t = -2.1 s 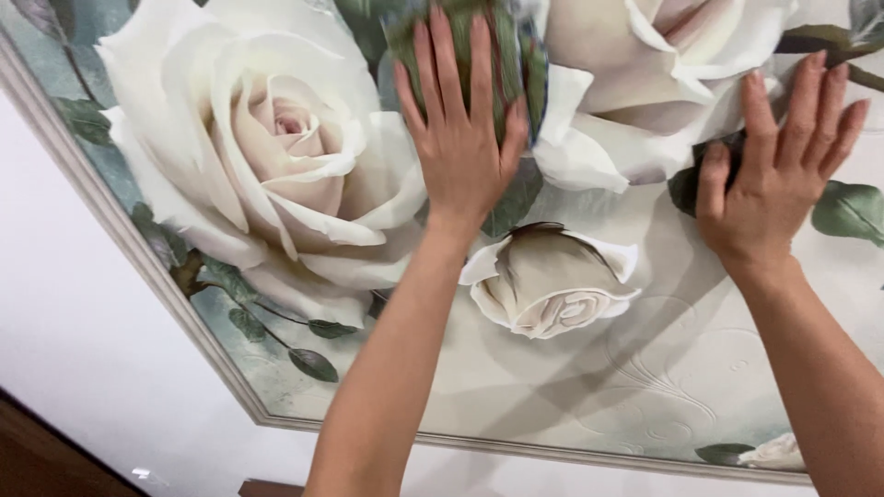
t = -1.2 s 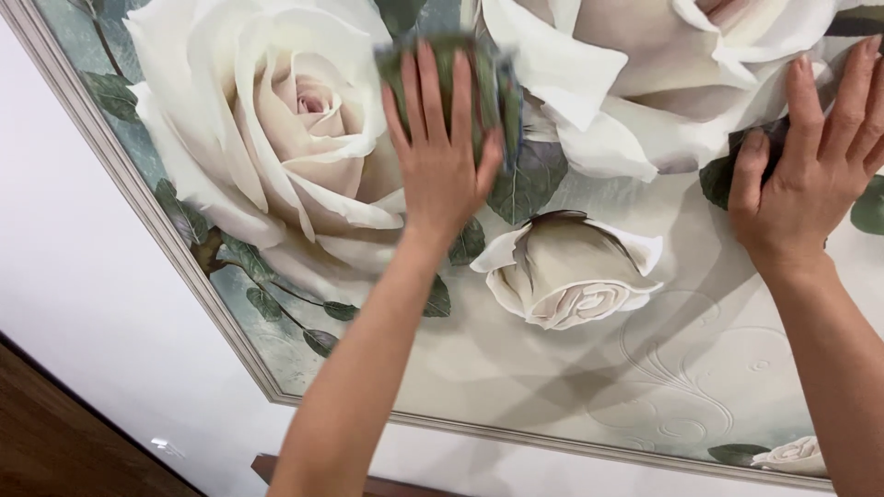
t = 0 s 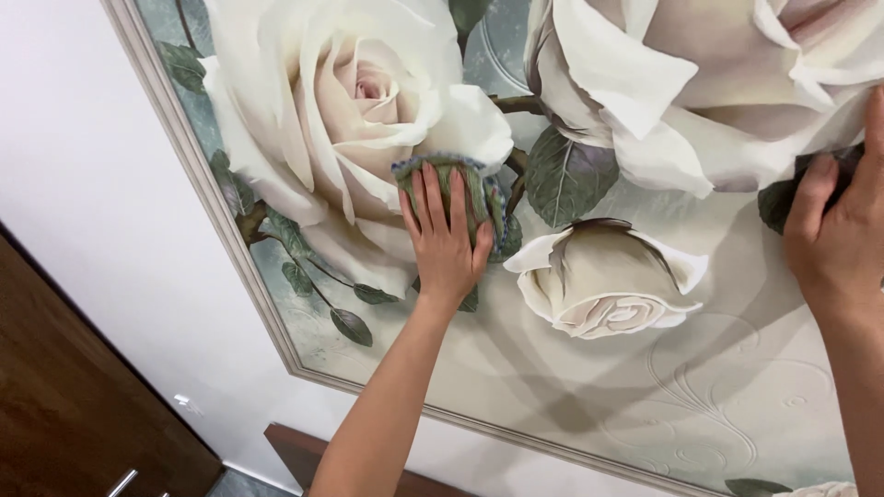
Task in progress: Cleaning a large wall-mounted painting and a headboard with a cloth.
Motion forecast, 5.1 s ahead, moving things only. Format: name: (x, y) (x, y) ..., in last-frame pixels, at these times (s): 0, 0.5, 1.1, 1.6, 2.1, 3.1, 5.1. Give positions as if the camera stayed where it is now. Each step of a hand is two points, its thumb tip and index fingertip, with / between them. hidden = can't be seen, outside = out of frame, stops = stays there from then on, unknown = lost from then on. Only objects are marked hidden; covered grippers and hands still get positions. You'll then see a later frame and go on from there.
green cloth with blue trim: (452, 200) (409, 68) (403, 43) (406, 183) (395, 131) (351, 189) (231, 57)
left hand: (486, 222)/(453, 175) (452, 94)/(408, 27) (449, 76)/(398, 6) (443, 205)/(408, 156) (434, 159)/(394, 99) (383, 211)/(349, 167) (280, 81)/(222, 34)
right hand: (829, 164)/(883, 102) (825, 148)/(874, 87) (782, 164)/(830, 108) (587, 157)/(595, 90) (511, 124)/(508, 57) (539, 144)/(545, 78) (553, 127)/(562, 79)

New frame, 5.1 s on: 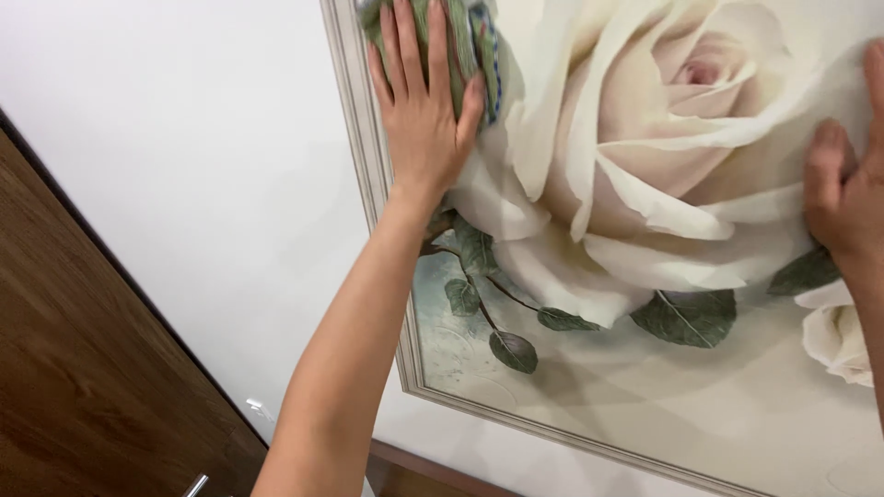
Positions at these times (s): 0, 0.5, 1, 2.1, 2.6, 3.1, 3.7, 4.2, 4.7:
green cloth with blue trim: (431, 48) (414, 129) (554, 150) (483, 190) (426, 195) (568, 229) (678, 264) (466, 237) (449, 234)
left hand: (474, 76)/(435, 21) (452, 138)/(400, 97) (602, 180)/(557, 124) (522, 216)/(491, 164) (461, 211)/(420, 173) (614, 258)/(579, 205) (700, 301)/(706, 248) (503, 258)/(472, 216) (485, 250)/(446, 217)

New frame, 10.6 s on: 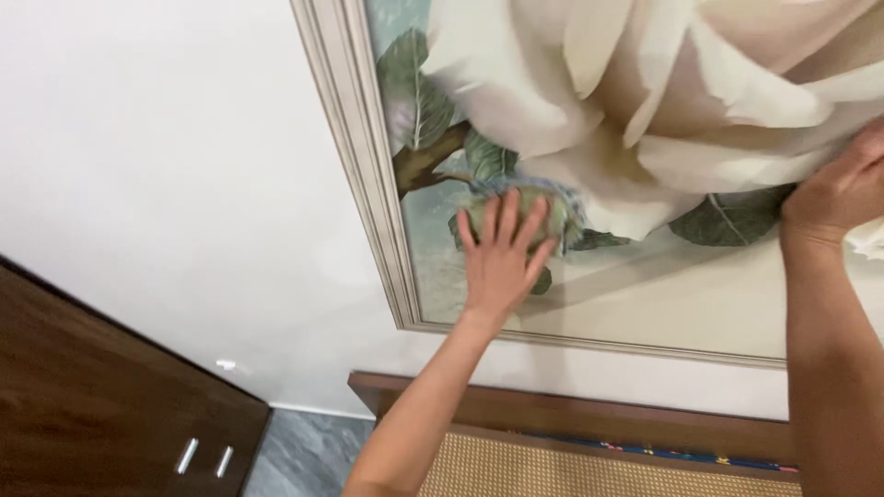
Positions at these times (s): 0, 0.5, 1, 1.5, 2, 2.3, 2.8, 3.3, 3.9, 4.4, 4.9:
green cloth with blue trim: (519, 218) (612, 148) (791, 174) (692, 275) (823, 205) (819, 299) (700, 245) outside (697, 159) (853, 209) (562, 241)
left hand: (554, 241)/(541, 198) (598, 190)/(600, 125) (546, 166)/(536, 125) (540, 172)/(527, 129) (538, 171)/(525, 126) (536, 172)/(524, 127) (534, 165)/(521, 122) (529, 159)/(524, 112) (515, 157)/(523, 110) stops
right hand: outside/(857, 140) (620, 191)/(648, 153) (710, 192)/(777, 161) (658, 273)/(707, 277) (759, 221)/(825, 202) (793, 296)/(832, 303) (654, 252)/(711, 242) (836, 194)/outside (641, 198)/(678, 155) (787, 220)/(860, 205) (532, 268)/(539, 241)

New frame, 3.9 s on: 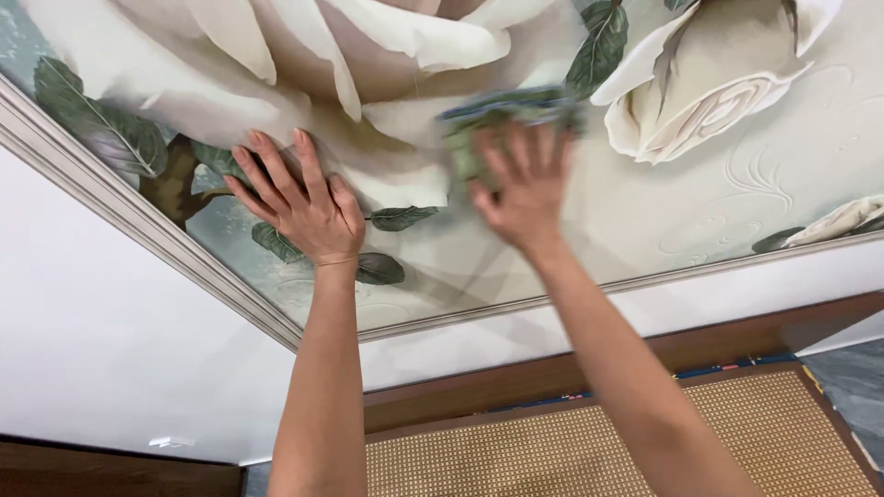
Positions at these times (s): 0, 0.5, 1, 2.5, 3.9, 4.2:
green cloth with blue trim: (508, 131) (654, 144) (429, 239) (505, 198) (659, 186) (631, 251)
left hand: (321, 177)/(298, 130) (321, 181)/(297, 134) (320, 180)/(295, 134) (315, 186)/(289, 143) (300, 182)/(272, 137) (305, 188)/(274, 146)
right hand: (475, 181)/(487, 132) (606, 169)/(659, 139) (411, 272)/(404, 246) (492, 246)/(475, 211) (604, 217)/(646, 181) (609, 252)/(646, 251)

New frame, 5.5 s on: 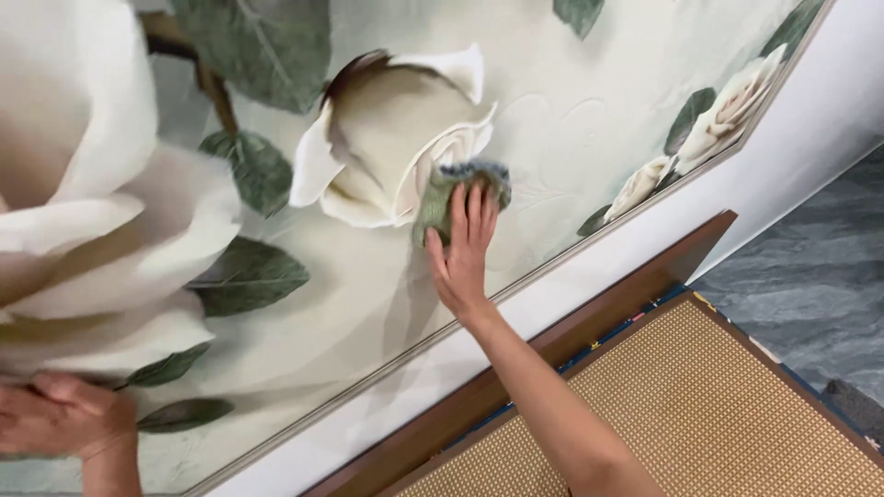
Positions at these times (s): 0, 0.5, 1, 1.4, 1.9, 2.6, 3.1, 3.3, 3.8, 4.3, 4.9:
green cloth with blue trim: (463, 197) (578, 175) (593, 70) (638, 83) outside outside outside outside outside outside outside
right hand: (437, 230)/(471, 189) (552, 187)/(587, 165) (553, 115)/(597, 61) (606, 111)/(648, 74) (603, 47)/outside outside outside outside outside outside outside

